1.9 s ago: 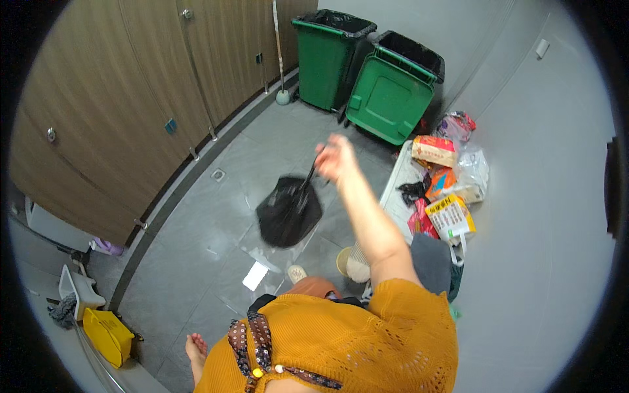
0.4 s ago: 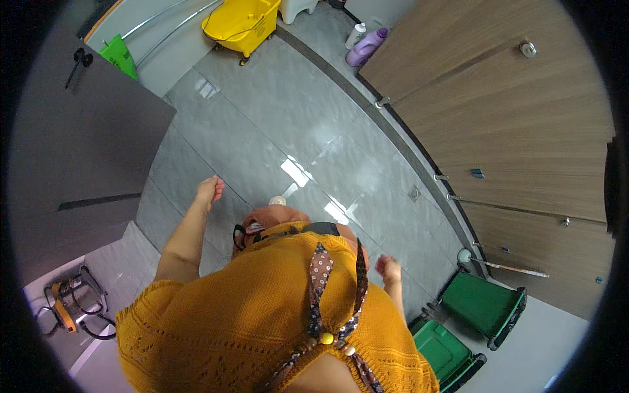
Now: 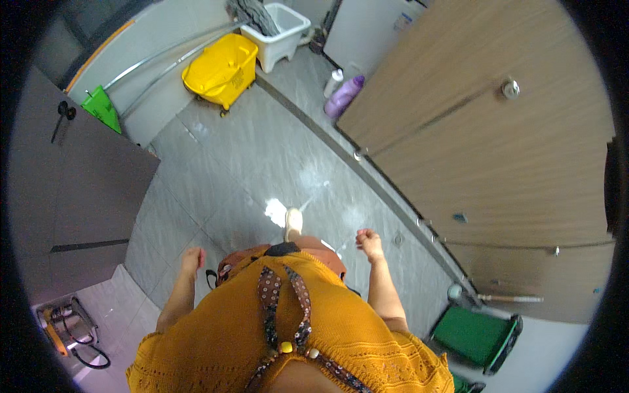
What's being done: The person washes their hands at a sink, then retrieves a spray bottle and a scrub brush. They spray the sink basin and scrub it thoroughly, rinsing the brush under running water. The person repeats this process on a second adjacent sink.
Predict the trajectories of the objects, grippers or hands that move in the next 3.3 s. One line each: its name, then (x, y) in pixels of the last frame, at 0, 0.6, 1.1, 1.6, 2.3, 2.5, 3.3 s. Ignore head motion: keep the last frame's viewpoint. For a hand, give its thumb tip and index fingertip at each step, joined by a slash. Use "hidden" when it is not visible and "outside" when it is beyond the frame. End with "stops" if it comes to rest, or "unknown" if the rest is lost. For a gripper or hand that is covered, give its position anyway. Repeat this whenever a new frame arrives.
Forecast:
left hand: (199, 246)/(203, 255) (232, 272)/(233, 262) (218, 256)/(219, 251) (204, 262)/(209, 260) (231, 276)/(237, 274) (252, 255)/(255, 248) (173, 366)/(176, 363)
right hand: (359, 234)/(358, 233) (350, 193)/(348, 194) (322, 179)/(323, 181) (249, 131)/(248, 140) (118, 192)/(119, 191) (111, 238)/(113, 237) (100, 262)/(101, 260)

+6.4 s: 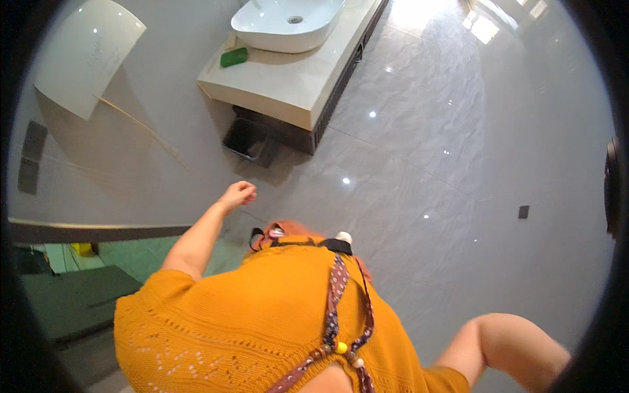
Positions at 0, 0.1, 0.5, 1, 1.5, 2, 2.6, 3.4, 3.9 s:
left hand: (254, 188)/(255, 190) (247, 196)/(249, 198) (240, 115)/(245, 115) (321, 29)/(316, 26) (289, 42)/(286, 50) (300, 46)/(298, 51) (286, 44)/(288, 50) (242, 20)/(248, 29) (250, 12)/(257, 20)

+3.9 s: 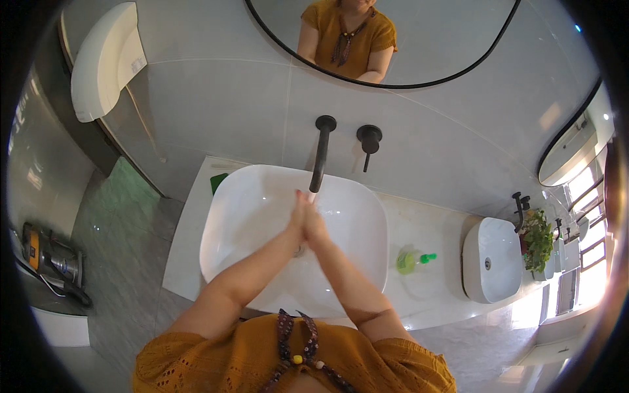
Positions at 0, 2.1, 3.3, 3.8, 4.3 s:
left hand: (300, 189)/(312, 197) (308, 193)/(324, 202) (279, 290)/(288, 281) (216, 300)/(211, 298) (159, 183)/(155, 176)
right hand: (306, 200)/(308, 198) (307, 196)/(307, 199) (342, 283)/(341, 274) (346, 289)/(344, 283) (342, 286)/(342, 276)

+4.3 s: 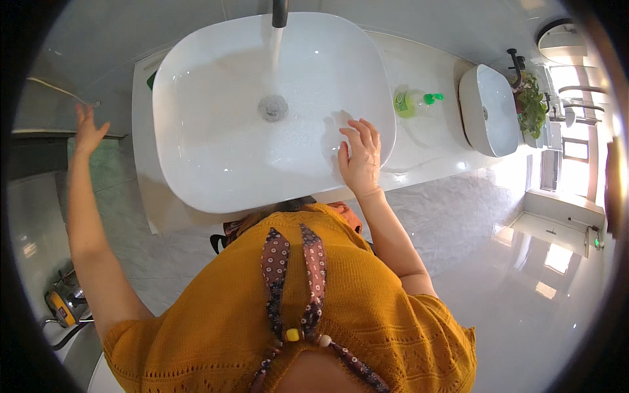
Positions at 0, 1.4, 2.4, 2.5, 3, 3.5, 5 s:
left hand: (106, 117)/(100, 113) (207, 166)/(204, 165) (138, 279)/(139, 278) (133, 274)/(135, 274) (114, 270)/(115, 269) (105, 265)/(107, 268) (39, 114)/(42, 114)
right hand: (348, 147)/(347, 134) outside (225, 172)/(233, 162) (229, 169)/(236, 159) (228, 139)/(238, 137) (280, 139)/(297, 136) (112, 80)/(112, 82)

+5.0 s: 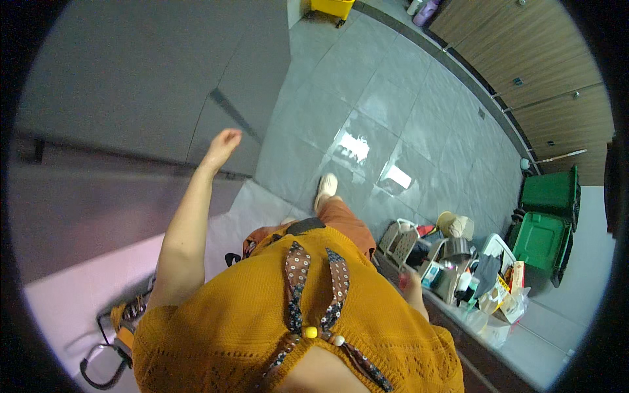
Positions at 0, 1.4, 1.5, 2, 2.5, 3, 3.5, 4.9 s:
white spray bottle with red trigger: hidden outside outside outside outside outside (418, 112) (414, 164)
orange scrub brush: hidden outside outside outside outside outside outside (229, 219)
left hand: (238, 142)/(239, 140) (298, 29)/(295, 34) (304, 19)/(301, 25) outside outside outside/(324, 1) (410, 120)/(420, 133) (411, 174)/(417, 169)
right hand: (404, 265)/(403, 269) outside outside outside outside outside outside (227, 216)/(223, 210)

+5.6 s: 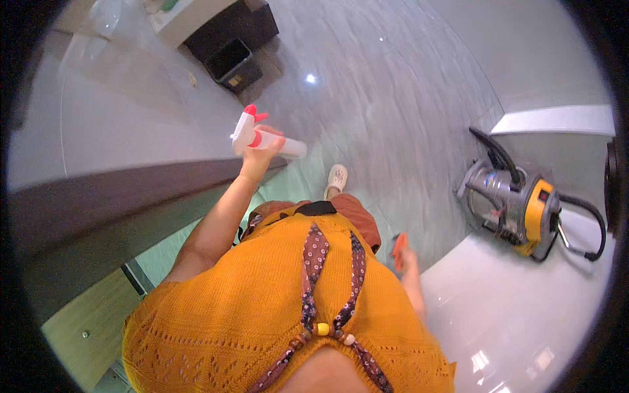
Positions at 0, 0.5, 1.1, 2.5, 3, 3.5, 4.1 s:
white spray bottle with red trigger: (270, 142) (233, 78) outside outside outside outside outside
orange scrub brush: (399, 250) (425, 83) (426, 34) outside outside outside outside
left hand: (282, 140)/(271, 126) (234, 65)/(227, 69) outside unknown
right hand: (401, 243)/(396, 251) (423, 98)/(433, 98) (423, 44)/(428, 47) outside outside outside outside

